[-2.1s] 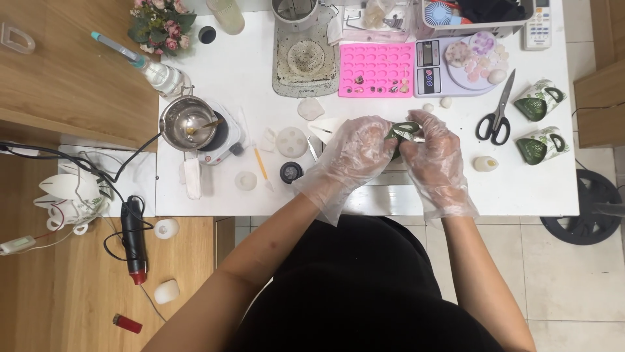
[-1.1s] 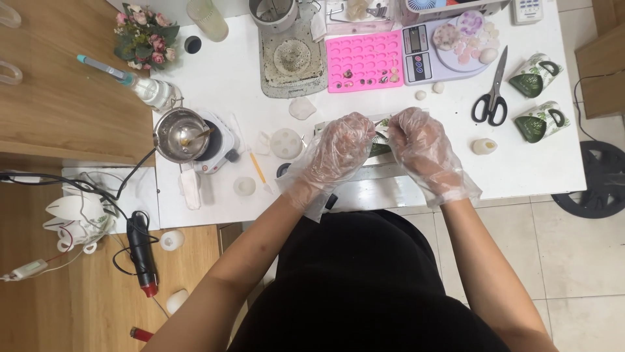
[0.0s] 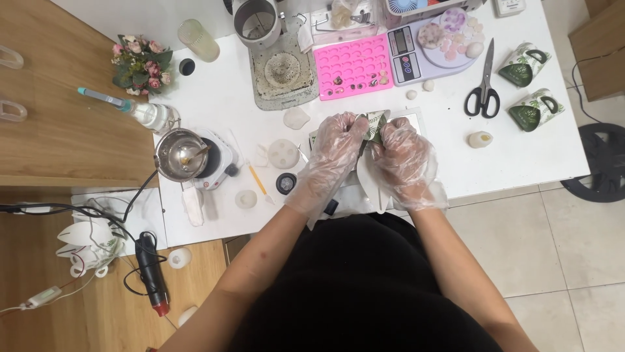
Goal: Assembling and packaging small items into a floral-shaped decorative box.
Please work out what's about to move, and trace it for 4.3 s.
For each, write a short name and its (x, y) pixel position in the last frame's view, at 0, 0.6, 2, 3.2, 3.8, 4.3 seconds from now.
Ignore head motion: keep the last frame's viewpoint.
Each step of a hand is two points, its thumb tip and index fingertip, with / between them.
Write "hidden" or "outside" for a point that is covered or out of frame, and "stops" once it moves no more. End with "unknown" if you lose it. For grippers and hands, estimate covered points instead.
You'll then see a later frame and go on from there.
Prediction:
green and white leaf-patterned paper gift box: (375, 133) (378, 139) (390, 139) (383, 144) (378, 144) (385, 142)
left hand: (367, 119)/(354, 141) (374, 129)/(362, 117) (378, 118)/(376, 118) (375, 144)/(379, 134) (368, 135)/(367, 133) (381, 148)/(378, 140)
right hand: (376, 146)/(381, 129) (386, 147)/(391, 142) (385, 152)/(404, 117) (417, 131)/(408, 113) (396, 134)/(391, 129) (396, 134)/(396, 124)

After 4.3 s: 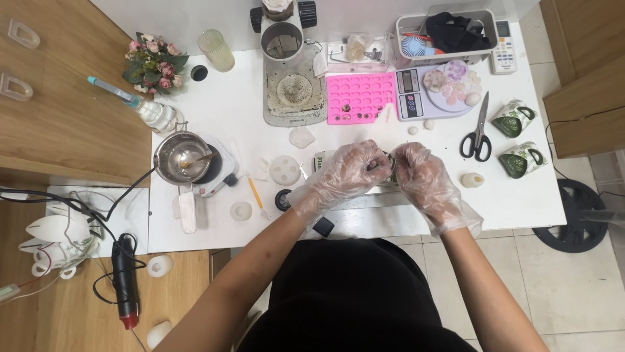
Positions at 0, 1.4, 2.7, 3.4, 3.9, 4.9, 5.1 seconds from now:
green and white leaf-patterned paper gift box: (389, 168) (381, 164) (372, 161) (373, 158) (363, 173) (377, 126) (379, 117)
left hand: (386, 172)/(383, 165) (382, 169)/(379, 167) (376, 169)/(363, 153) (360, 156)/(361, 148) (358, 161)/(360, 153) (379, 152)/(360, 91) (383, 154)/(353, 74)
right hand: (399, 162)/(399, 153) (389, 161)/(392, 162) (379, 176)/(372, 169) (362, 170)/(373, 151) (373, 160)/(377, 158) (418, 98)/(418, 93) (397, 133)/(401, 120)

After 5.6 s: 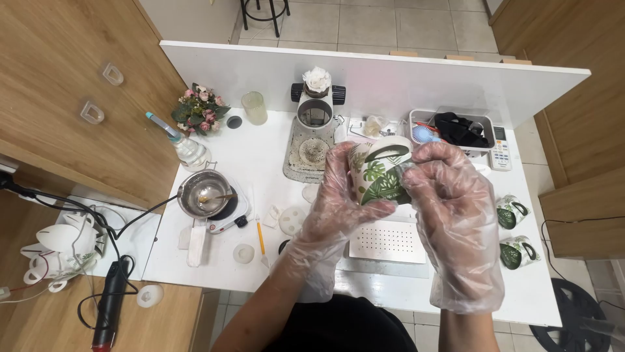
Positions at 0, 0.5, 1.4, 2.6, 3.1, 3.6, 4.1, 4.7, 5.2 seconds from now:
green and white leaf-patterned paper gift box: (381, 172) (390, 180) (392, 180) (413, 206) (410, 200) (384, 208) (382, 218) (373, 233) (371, 238)
left hand: (391, 207)/(367, 144) (414, 230)/(374, 144) (408, 214)/(384, 162) (407, 217)/(415, 202) (398, 214)/(410, 192) (394, 234)/(375, 177) (385, 233)/(376, 196) (368, 229)/(370, 217) (373, 234)/(370, 228)
right hand: (407, 178)/(403, 181) (418, 183)/(416, 181) (432, 192)/(438, 175) (442, 204)/(430, 192) (454, 199)/(430, 193) (428, 209)/(422, 193) (406, 207)/(406, 197) (393, 230)/(392, 226) (383, 230)/(381, 229)

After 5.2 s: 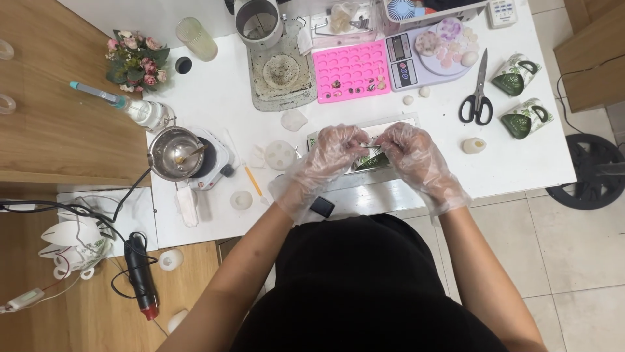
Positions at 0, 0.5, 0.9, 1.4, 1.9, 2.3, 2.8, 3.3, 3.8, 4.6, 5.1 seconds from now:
green and white leaf-patterned paper gift box: (370, 156) (372, 153) (372, 151) (371, 155) (370, 155) (369, 154) (372, 146) (374, 145) (377, 144) (376, 148) (369, 148)
left hand: (371, 152)/(367, 145) (376, 142)/(364, 141) (372, 144)/(364, 141) (373, 150)/(375, 141) (369, 151)/(372, 138) (369, 147)/(371, 138) (368, 138)/(364, 137) (369, 139)/(365, 137) (361, 146)/(366, 130) (364, 141)/(364, 139) (361, 145)/(361, 140)
right hand: (383, 145)/(379, 144) (387, 137)/(387, 137) (381, 149)/(381, 142) (381, 148)/(381, 144) (377, 149)/(372, 135) (375, 147)/(372, 134) (439, 134)/(459, 120) (390, 143)/(388, 143) (388, 140)/(384, 132) (380, 150)/(373, 132) (374, 143)/(373, 140)

